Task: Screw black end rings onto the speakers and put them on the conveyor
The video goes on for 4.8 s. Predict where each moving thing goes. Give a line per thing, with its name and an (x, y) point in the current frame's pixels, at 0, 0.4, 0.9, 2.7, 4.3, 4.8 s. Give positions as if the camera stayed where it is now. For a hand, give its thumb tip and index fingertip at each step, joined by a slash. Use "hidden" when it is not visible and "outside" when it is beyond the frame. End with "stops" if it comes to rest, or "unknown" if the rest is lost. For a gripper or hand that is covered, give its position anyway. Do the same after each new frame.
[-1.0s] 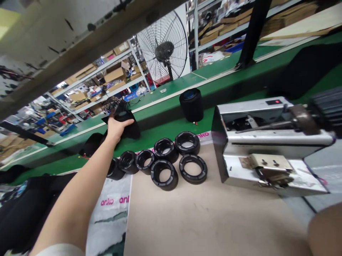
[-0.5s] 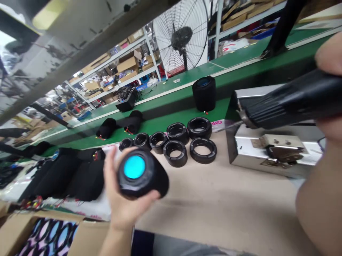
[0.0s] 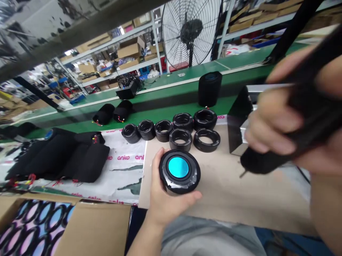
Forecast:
black cylindrical speaker with blue end: (180, 173) (189, 184) (176, 193) (190, 181) (192, 179) (190, 178)
black electric screwdriver: hidden (218, 174) (222, 196) (210, 169) (216, 168) (215, 159)
black end ring: (207, 138) (207, 138) (207, 138) (195, 180) (199, 180) (193, 177)
left hand: (201, 195)/(161, 151) (183, 218)/(175, 160) (200, 223)/(170, 163) (215, 216)/(189, 149) (213, 210)/(185, 153) (228, 215)/(187, 154)

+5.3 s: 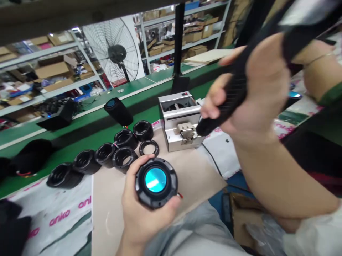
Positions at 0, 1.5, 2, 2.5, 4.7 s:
black cylindrical speaker with blue end: (156, 183) (173, 173) (173, 174) (172, 174) (171, 171)
black end ring: (156, 183) (173, 173) (173, 174) (172, 174) (172, 170)
left hand: (176, 192)/(148, 159) (193, 184)/(165, 151) (196, 187)/(163, 152) (196, 190)/(165, 153) (197, 189)/(163, 150)

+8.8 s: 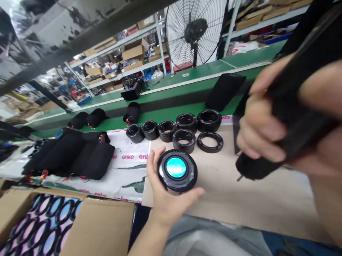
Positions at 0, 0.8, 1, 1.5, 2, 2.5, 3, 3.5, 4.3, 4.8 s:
black cylindrical speaker with blue end: (177, 171) (195, 205) (195, 202) (197, 197) (193, 188) (198, 195) (198, 196) (195, 191) (193, 183) (189, 188)
black electric screwdriver: (297, 110) (254, 163) (252, 143) (251, 141) (237, 149) (202, 139) (221, 119) (212, 116) (190, 117) (199, 131)
black end ring: (186, 119) (186, 119) (186, 119) (186, 119) (186, 119) (186, 119) (186, 119) (186, 119) (187, 125) (189, 188)
left hand: (201, 187)/(152, 152) (203, 251)/(190, 165) (207, 245)/(194, 167) (205, 223)/(188, 164) (207, 214)/(187, 158) (214, 228)/(189, 162) (215, 229)/(188, 164) (208, 222)/(185, 161) (210, 211)/(185, 156) (214, 204)/(198, 164)
right hand: (241, 109)/(231, 113) (223, 155)/(217, 158) (215, 141)/(223, 138) (223, 140)/(227, 129) (217, 148)/(220, 135) (187, 148)/(189, 130) (200, 122)/(206, 111) (194, 119)/(198, 109) (178, 122)/(181, 116) unknown

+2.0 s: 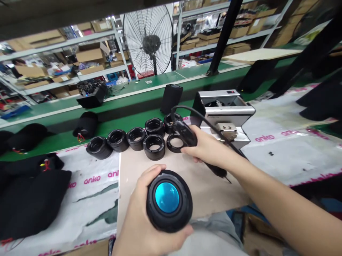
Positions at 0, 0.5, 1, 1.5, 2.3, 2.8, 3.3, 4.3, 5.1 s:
black cylindrical speaker with blue end: (169, 201) (174, 206) (176, 206) (171, 202) (169, 194) (165, 202) (168, 191) (168, 196) (167, 196)
black electric screwdriver: (198, 147) (170, 144) (182, 124) (175, 121) (157, 124) (166, 137) (184, 165) (183, 174) (179, 170)
black end ring: (154, 124) (154, 124) (154, 124) (154, 124) (156, 131) (165, 202) (168, 193) (167, 199) (167, 198)
left hand: (186, 223)/(159, 169) (194, 236)/(162, 172) (195, 237)/(162, 173) (188, 232)/(158, 170) (188, 220)/(157, 166) (190, 213)/(170, 172) (190, 216)/(151, 154) (197, 226)/(134, 154) (196, 220)/(155, 169)
right hand: (183, 150)/(184, 136) (158, 155)/(158, 136) (166, 128)/(170, 117) (161, 125)/(163, 115) (146, 129)/(149, 123) unknown

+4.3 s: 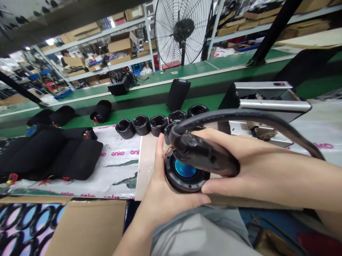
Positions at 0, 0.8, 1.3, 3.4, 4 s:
black cylindrical speaker with blue end: (186, 171) (186, 171) (227, 161) (246, 157) (244, 156)
black end ring: (186, 172) (187, 171) (230, 160) (249, 156) (248, 155)
left hand: (212, 199)/(159, 133) (212, 194)/(177, 149) (249, 181)/(215, 134) (281, 179)/(237, 135) (279, 183)/(237, 135)
right hand: (209, 186)/(182, 148) (210, 183)/(195, 153) unknown

